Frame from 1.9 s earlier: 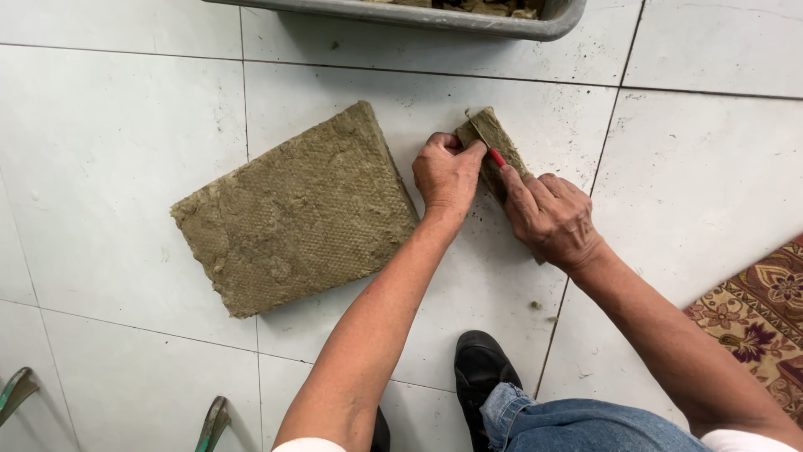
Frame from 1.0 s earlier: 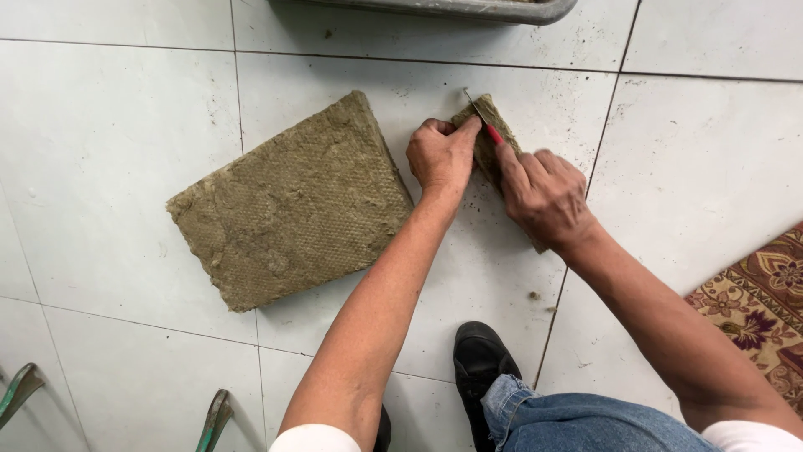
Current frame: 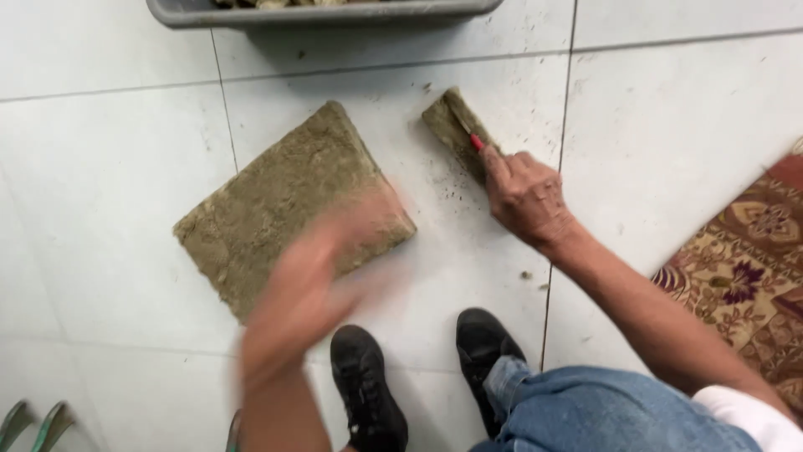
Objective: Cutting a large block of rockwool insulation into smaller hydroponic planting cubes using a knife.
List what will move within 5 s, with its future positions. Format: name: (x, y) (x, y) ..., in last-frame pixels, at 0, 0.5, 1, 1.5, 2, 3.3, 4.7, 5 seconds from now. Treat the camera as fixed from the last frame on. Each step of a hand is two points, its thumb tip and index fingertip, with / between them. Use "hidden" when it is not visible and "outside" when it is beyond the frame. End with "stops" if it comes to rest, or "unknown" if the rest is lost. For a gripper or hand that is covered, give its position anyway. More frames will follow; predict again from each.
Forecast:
red-handled knife: (476, 141) (471, 140) (481, 152) (491, 167) (500, 179) (517, 195) (472, 121) (465, 113)
narrow rockwool strip: (477, 156) (473, 159) (476, 163) (476, 162) (471, 156) (469, 140) (475, 151) (471, 142)
left hand: (362, 226)/(304, 195) (468, 145)/(458, 164) (469, 149)/(463, 160) (467, 149)/(461, 159) (475, 162)/(456, 163) (498, 183)/(471, 177) (472, 149)/(448, 108) (463, 139)/(441, 107)
right hand: (495, 167)/(486, 147) (493, 165)/(487, 138) (499, 174)/(496, 152) (512, 188)/(502, 163) (522, 200)/(513, 174) (540, 223)/(534, 197) (488, 146)/(488, 122) (483, 139)/(481, 113)

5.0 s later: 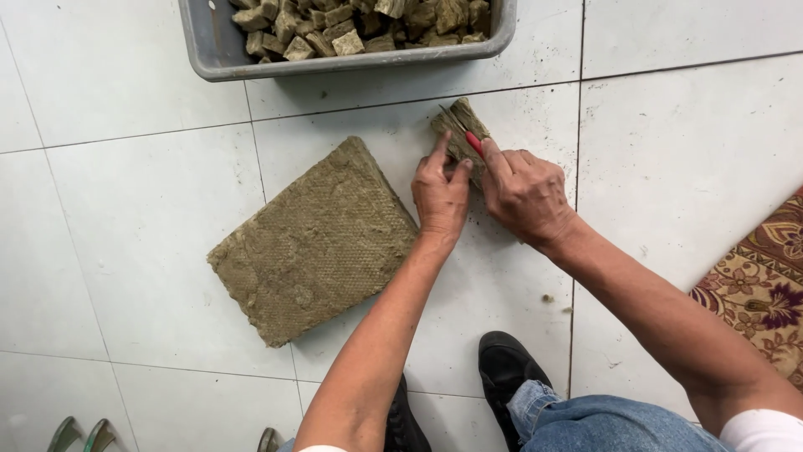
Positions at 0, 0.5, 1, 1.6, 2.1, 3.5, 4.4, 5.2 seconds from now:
red-handled knife: (472, 139) (464, 142) (471, 156) (485, 168) (492, 184) (522, 216) (525, 217) (540, 231)
left hand: (473, 162)/(450, 131) (464, 160)/(444, 126) (462, 157)/(444, 123) (474, 169)/(443, 126) (478, 175)/(445, 132) (503, 197)/(497, 195) (502, 196)/(498, 195) (496, 196)/(491, 194)
right hand: (491, 163)/(488, 139) (483, 164)/(480, 142) (493, 177)/(487, 154) (509, 189)/(502, 169) (516, 207)/(508, 182) (543, 240)/(540, 216) (546, 240)/(542, 218) (561, 251)/(560, 254)

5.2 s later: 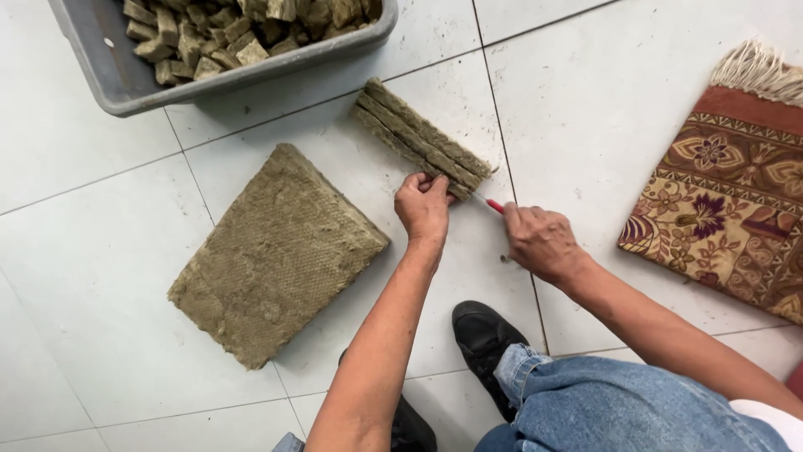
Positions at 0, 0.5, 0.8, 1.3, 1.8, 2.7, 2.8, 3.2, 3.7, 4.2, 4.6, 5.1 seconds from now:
red-handled knife: (493, 205) (491, 128) (493, 141) (471, 143) (436, 146) (475, 188) (483, 202) (478, 193) (497, 210) (507, 215) (503, 218) (523, 232)
narrow rockwool strip: (422, 139) (427, 147) (445, 152) (447, 174) (441, 177) (449, 171) (450, 174) (448, 170) stops
left hand: (445, 179)/(440, 178) (452, 130)/(365, 143) (453, 153)/(418, 136) (407, 170)/(386, 156) (427, 149)/(399, 119) (433, 154)/(434, 121) (433, 155)/(434, 121) (451, 176)/(462, 148) (452, 180)/(461, 150) (454, 213)/(475, 174) (453, 210)/(474, 175) (473, 220)/(486, 189)
right hand: (517, 220)/(516, 222) (494, 149)/(493, 148) (493, 162)/(484, 161) (477, 163)/(477, 165) (449, 163)/(452, 151) (488, 207)/(491, 198) (493, 219)/(496, 202) (491, 210)/(495, 198) (507, 227)/(513, 220) (515, 236)/(524, 236) (516, 235)/(525, 235) (535, 252)/(545, 258)

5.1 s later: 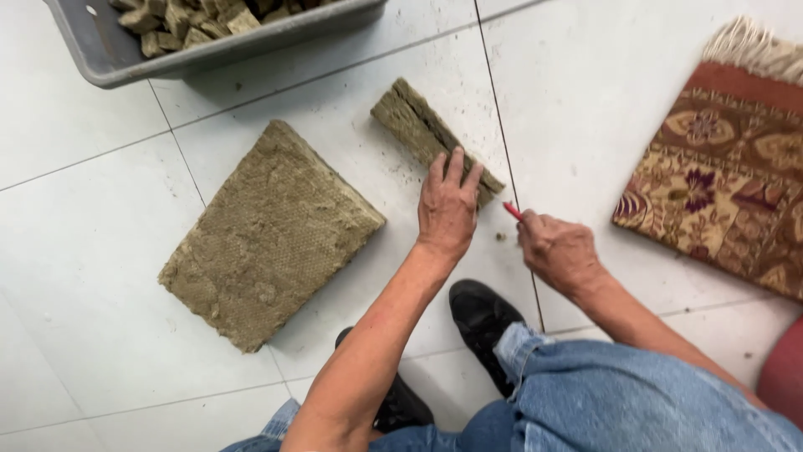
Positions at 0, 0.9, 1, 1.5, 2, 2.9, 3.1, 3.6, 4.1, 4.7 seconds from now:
red-handled knife: (511, 210) (415, 128) (408, 124) (436, 154) (445, 166) (465, 197) (468, 200) (481, 213) (477, 204) (547, 183)
left hand: (461, 199)/(474, 167) (421, 153)/(393, 120) (422, 155)/(393, 120) (423, 155)/(391, 122) (425, 157)/(390, 123) (441, 183)/(419, 144) (442, 183)/(422, 143) (445, 183)/(415, 138) (446, 182)/(417, 139) (461, 155)/(394, 106)
right hand: (522, 230)/(532, 235) (425, 146)/(431, 133) (426, 143)/(433, 138) (446, 168)/(454, 169) (455, 180)/(467, 186) (474, 210)/(484, 213) (480, 218)/(490, 220) (490, 229)/(502, 234) (487, 225)/(497, 231) (540, 202)/(543, 200)

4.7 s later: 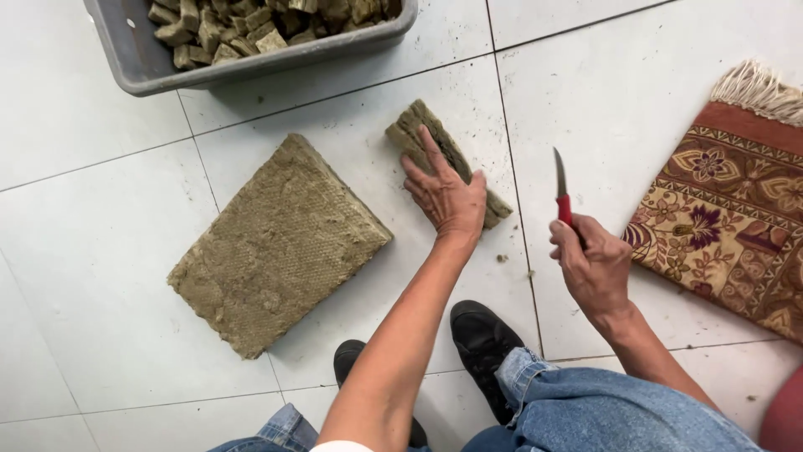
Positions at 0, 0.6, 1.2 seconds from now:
red-handled knife: (563, 205) (507, 167) (511, 166)
narrow rockwool strip: (447, 166) (451, 181) (456, 166)
left hand: (479, 174)/(415, 127) (481, 175)/(456, 139) (488, 169)/(475, 126)
right hand: (556, 224)/(560, 221) (516, 182)/(523, 175) (518, 184)/(527, 187)

